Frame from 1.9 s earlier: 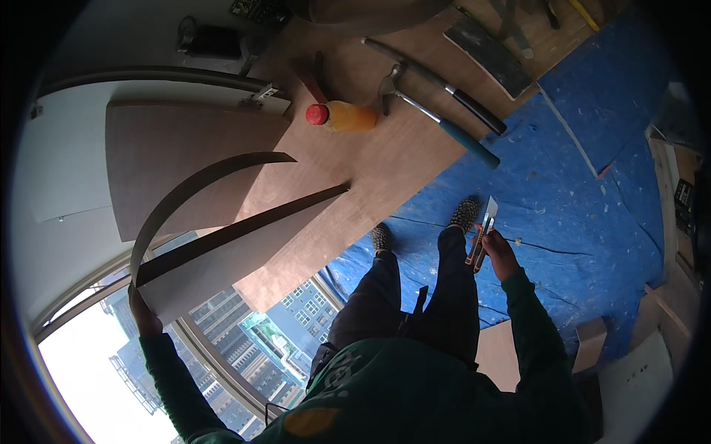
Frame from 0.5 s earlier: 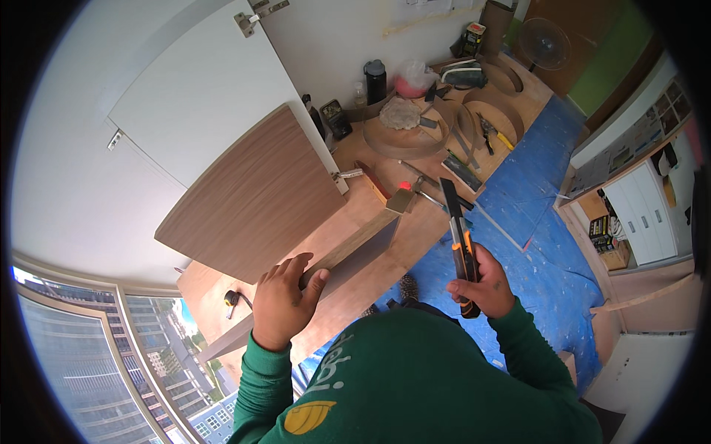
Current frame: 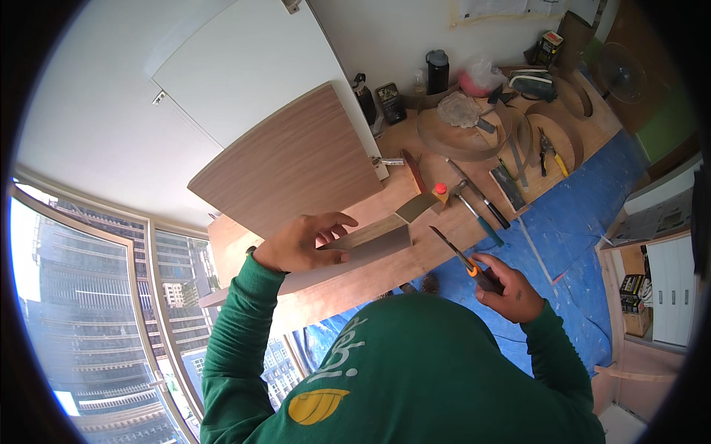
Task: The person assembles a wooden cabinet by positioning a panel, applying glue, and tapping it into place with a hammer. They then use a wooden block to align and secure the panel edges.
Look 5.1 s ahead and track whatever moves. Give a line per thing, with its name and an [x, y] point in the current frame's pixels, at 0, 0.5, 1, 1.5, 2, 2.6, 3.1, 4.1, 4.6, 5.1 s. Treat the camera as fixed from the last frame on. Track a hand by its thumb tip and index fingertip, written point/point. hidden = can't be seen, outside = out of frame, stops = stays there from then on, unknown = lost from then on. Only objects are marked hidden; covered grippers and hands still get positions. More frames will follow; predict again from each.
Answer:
wood-grain cabinet panel with white back: [328, 258] [327, 262] [329, 258] [329, 257] [330, 258] [332, 258] [335, 260] [336, 260] [326, 258] [364, 243]
orange and black utility knife: [469, 264] [438, 255] [385, 227] [374, 224] [365, 222] [364, 224] [353, 214] [380, 182] [421, 209] [519, 222]
brown edge banding strip: [417, 208] [420, 212] [415, 210] [400, 234] [401, 234] [397, 234] [398, 235] [412, 239] [417, 240] [492, 234]
left hand: [345, 258]/[351, 224] [374, 264]/[404, 190] [379, 255]/[421, 196] [380, 254]/[424, 215] [380, 249]/[424, 225] [382, 249]/[424, 227] [383, 253]/[423, 233] [382, 254]/[425, 232] [373, 247]/[419, 218] [364, 228]/[396, 204]
right hand: [479, 294]/[476, 258] [474, 289]/[464, 250] [466, 282]/[456, 240] [469, 281]/[455, 241] [465, 283]/[455, 243] [468, 285]/[461, 247] [464, 279]/[457, 243] [471, 239]/[466, 195] [418, 239]/[424, 222] [490, 233]/[498, 229]

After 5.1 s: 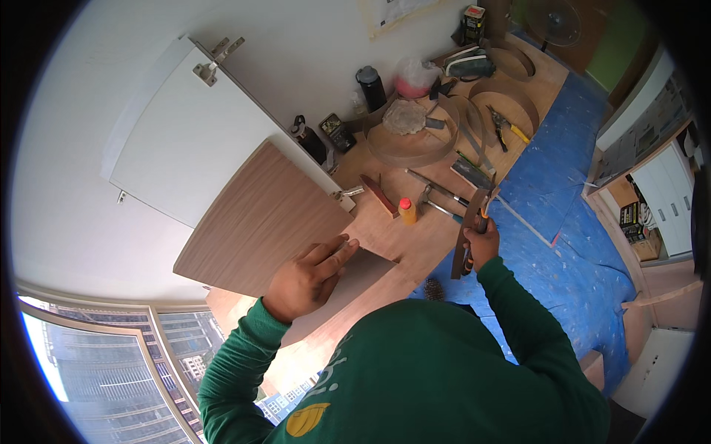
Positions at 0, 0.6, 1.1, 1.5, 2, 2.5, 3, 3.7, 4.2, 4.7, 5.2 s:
wood-grain cabinet panel with white back: [339, 286] [351, 284] [345, 281] [348, 277] [336, 305] [322, 330] [334, 343] [329, 320] [294, 313] [293, 311] [301, 316]
orange and black utility knife: [483, 216] [499, 204] [481, 208] [437, 244] [421, 242] [402, 257] stops
brown edge banding strip: [467, 231] [481, 208] [453, 178] stops
left hand: [335, 272]/[356, 242] [341, 277]/[351, 249] [341, 277]/[345, 242] [345, 277]/[340, 234] [376, 322]/[385, 281] [399, 332]/[401, 297] [385, 341]/[370, 321] [344, 310]/[317, 300] [332, 291]/[306, 287] [331, 290]/[306, 287] [337, 293]/[308, 285]
right hand: [466, 229]/[473, 222] [483, 204]/[490, 201] [475, 185]/[477, 182] [448, 259]/[446, 248] [432, 255]/[424, 238] [423, 278]/[409, 259] [414, 279]/[402, 269] [423, 262]/[421, 255] [421, 265]/[421, 265] [430, 270]/[431, 270] [402, 243]/[392, 233]

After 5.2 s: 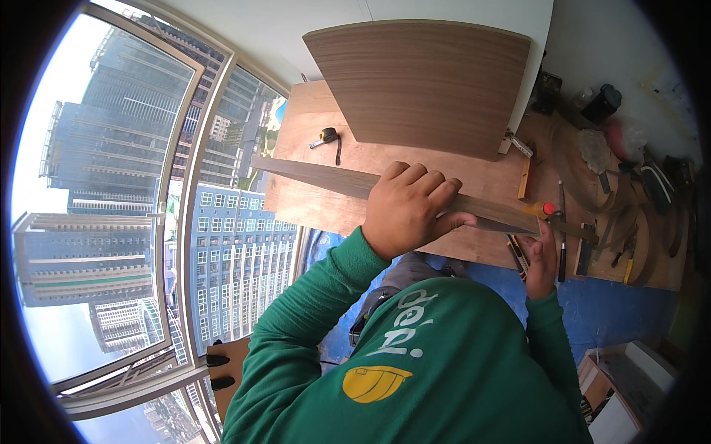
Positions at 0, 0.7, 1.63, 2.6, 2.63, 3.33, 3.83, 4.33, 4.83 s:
wood-grain cabinet panel with white back: [400, 194] [382, 206] [377, 241] [395, 242] [396, 238] [400, 233] [400, 227] [411, 181] [426, 228]
left hand: [468, 222]/[454, 186] [251, 168]/[256, 158] [240, 214]/[256, 207] [227, 228]/[269, 212] [227, 227]/[269, 210] [227, 213]/[269, 202] [260, 199]/[280, 181] [306, 164]/[320, 167] [369, 167]/[360, 177]
right hand: [535, 241]/[530, 221] [512, 250]/[516, 231] [486, 320]/[501, 278] [495, 288]/[502, 257] [496, 285]/[501, 256] [493, 273]/[497, 245] [489, 251]/[494, 233] [493, 226]/[500, 222] [486, 309]/[498, 304]

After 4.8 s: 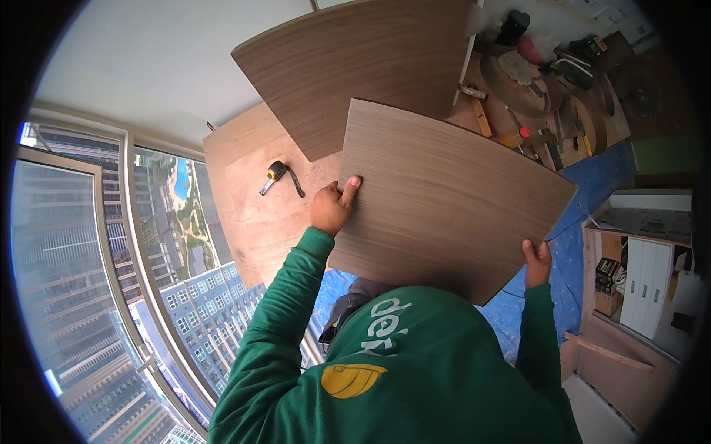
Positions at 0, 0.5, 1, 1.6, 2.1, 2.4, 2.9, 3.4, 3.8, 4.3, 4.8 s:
wood-grain cabinet panel with white back: [439, 205] [432, 229] [413, 224] [410, 215] stops
left hand: [357, 178]/[343, 195] [412, 173]/[383, 163] [408, 155]/[385, 143] [403, 148]/[384, 129] [429, 168]/[423, 141] [430, 167]/[423, 141] unknown
right hand: [525, 240]/[528, 230] [486, 273]/[485, 268] [460, 275]/[457, 275] [448, 269]/[443, 269] [450, 271]/[443, 272] [485, 266]/[480, 270] [491, 266]/[489, 269] [514, 265]/[509, 271] [493, 271]/[490, 274] [494, 264]/[494, 269] [487, 261]/[489, 258]

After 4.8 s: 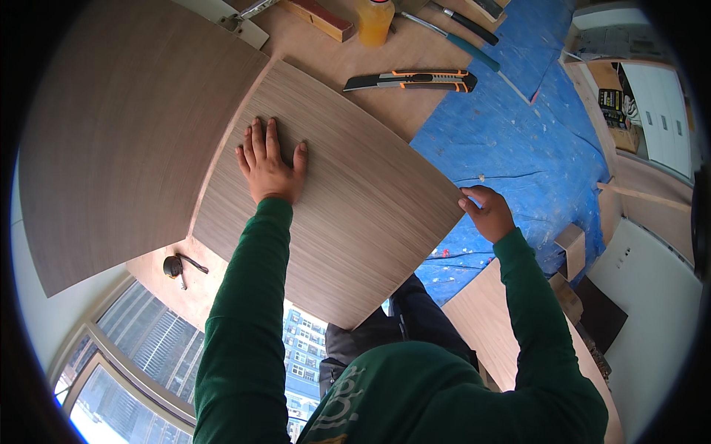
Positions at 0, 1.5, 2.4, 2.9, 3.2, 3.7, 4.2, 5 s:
claw hammer with teal grip: [448, 36] [451, 22] [469, 128] [450, 144] [443, 144] [448, 129] [447, 135] [454, 142]
right hand: [461, 200]/[463, 191] [455, 28]/[459, 27] [464, 135]/[465, 145] [453, 139]/[459, 149] [444, 143]/[450, 153] [440, 134]/[446, 145] [440, 143]/[445, 153] [429, 134]/[436, 149]

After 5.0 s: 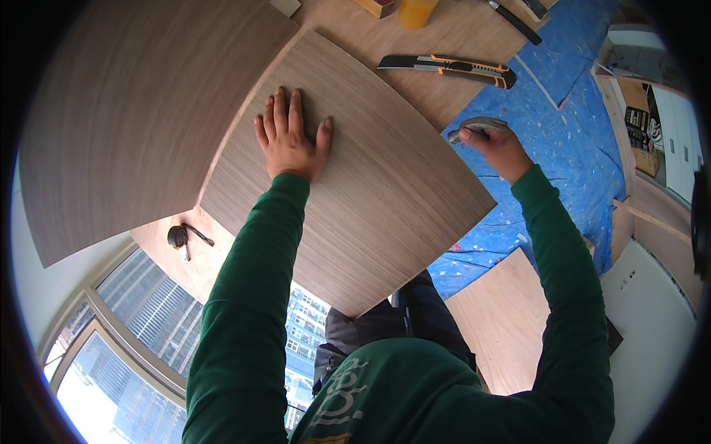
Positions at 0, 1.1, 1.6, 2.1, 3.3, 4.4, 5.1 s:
claw hammer with teal grip: [487, 138] [474, 121] [478, 126] [486, 135] [469, 126] [481, 112] [504, 47]
right hand: [463, 125]/[467, 142] [448, 112]/[464, 134] [453, 118]/[466, 136] [460, 129]/[473, 142] [456, 130]/[458, 115] [470, 105]/[468, 95] [466, 29]/[477, 34]

